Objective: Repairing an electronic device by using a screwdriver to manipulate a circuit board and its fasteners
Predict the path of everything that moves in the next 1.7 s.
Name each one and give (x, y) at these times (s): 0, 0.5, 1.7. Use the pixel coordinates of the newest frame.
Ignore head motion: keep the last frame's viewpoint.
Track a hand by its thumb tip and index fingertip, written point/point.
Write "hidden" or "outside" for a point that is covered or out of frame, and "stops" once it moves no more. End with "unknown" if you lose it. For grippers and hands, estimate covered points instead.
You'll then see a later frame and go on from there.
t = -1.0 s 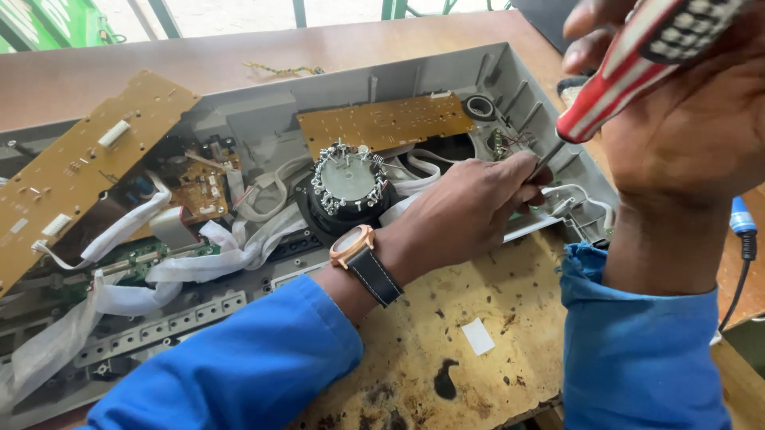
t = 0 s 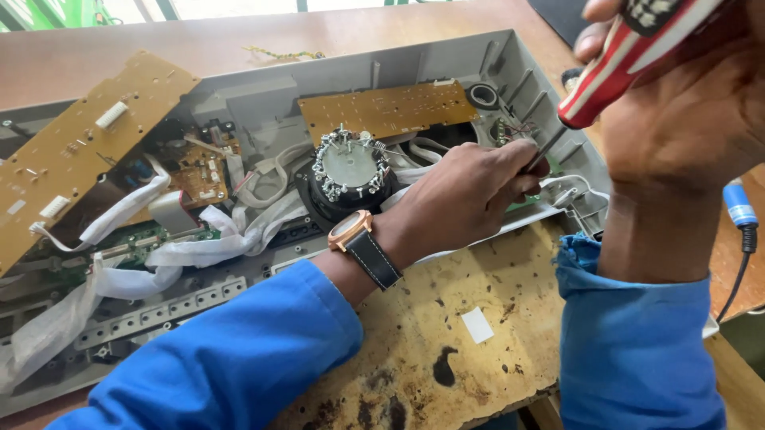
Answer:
screwdriver with stars-and-stripes handle: (617, 68) (618, 64) (628, 82)
right hand: (741, 6)/outside outside outside/(656, 9)

